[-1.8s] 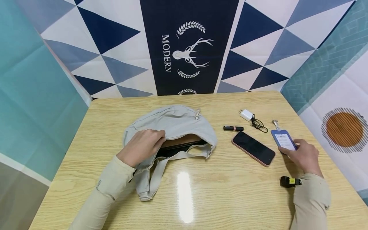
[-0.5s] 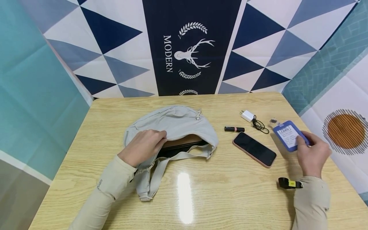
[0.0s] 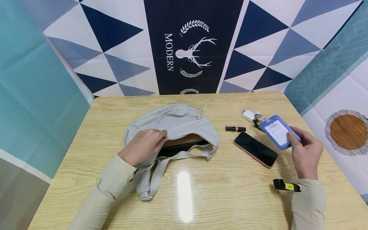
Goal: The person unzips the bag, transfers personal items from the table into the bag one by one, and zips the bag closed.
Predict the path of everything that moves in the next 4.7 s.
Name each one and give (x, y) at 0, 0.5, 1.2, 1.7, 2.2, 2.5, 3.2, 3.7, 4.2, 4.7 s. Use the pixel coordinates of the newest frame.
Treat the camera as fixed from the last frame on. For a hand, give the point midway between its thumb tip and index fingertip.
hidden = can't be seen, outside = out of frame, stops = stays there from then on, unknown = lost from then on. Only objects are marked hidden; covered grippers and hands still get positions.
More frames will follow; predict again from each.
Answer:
blue ID card holder: (279, 132) (268, 132) (246, 144) (224, 153) (209, 157) (206, 157) (187, 155) (180, 156) (179, 152) (181, 150)
right hand: (296, 130) (286, 129) (261, 138) (238, 145) (223, 149) (220, 149) (205, 155) (200, 156) (201, 152) (203, 152)

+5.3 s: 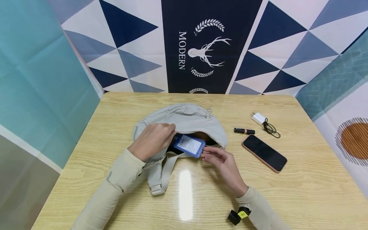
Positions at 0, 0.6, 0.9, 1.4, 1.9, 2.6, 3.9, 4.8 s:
right hand: (211, 152) (206, 158) (202, 162) (202, 162) (201, 162) (202, 162) (235, 140) (252, 134)

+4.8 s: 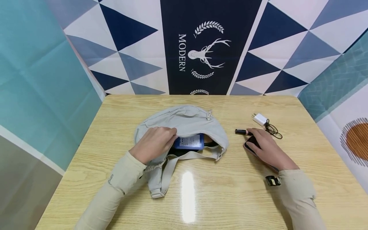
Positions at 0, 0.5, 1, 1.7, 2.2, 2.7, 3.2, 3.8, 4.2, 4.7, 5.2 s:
black lipstick tube: (245, 132) (246, 130) (247, 127) (247, 127) (245, 130) (245, 131) (241, 134) (236, 141) (218, 149) (203, 152) (191, 146)
right hand: (253, 135) (255, 136) (253, 135) (258, 129) (256, 132) (257, 134) (254, 140) (249, 147) (231, 155) (212, 157) (200, 150)

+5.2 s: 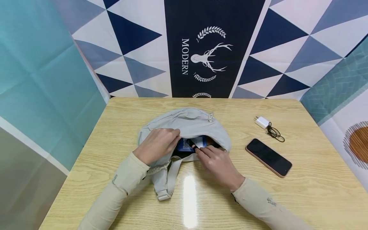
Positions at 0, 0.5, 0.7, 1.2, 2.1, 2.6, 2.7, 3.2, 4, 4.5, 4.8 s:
black lipstick tube: (194, 146) (194, 144) (194, 145) (188, 147) (185, 152) stops
left hand: (183, 139) (184, 139) (184, 139) (183, 139) (183, 139) (185, 141) (185, 141) (185, 144) (168, 144) (158, 166) (161, 179)
right hand: (202, 151) (203, 148) (202, 147) (199, 157) (197, 158) (198, 156) (197, 158) (203, 172) (183, 175) (167, 177) (169, 181)

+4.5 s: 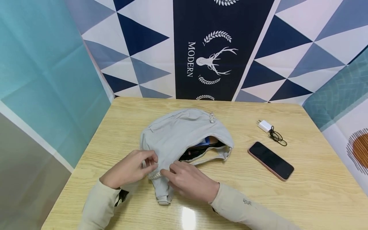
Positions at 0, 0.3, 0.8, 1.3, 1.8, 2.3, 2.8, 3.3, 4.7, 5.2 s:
left hand: (163, 165) (165, 178) (168, 183) (174, 183) (173, 177) (171, 179) stops
right hand: (171, 177) (173, 181) (177, 183) (181, 176) (186, 173) (195, 170) (197, 167) (201, 164) (231, 144) (241, 143)

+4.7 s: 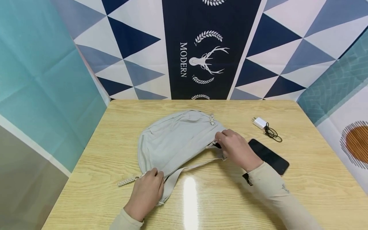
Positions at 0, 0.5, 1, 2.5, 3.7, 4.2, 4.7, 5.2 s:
light gray fabric bag: (181, 140) (183, 141) (186, 141) (194, 145) stops
left hand: (167, 180) (167, 180) (165, 179) (160, 163) (244, 143) (249, 144) (251, 146) (243, 137)
right hand: (226, 142) (236, 141) (245, 138) (246, 166) (247, 157) (247, 159) (245, 152) (244, 153)

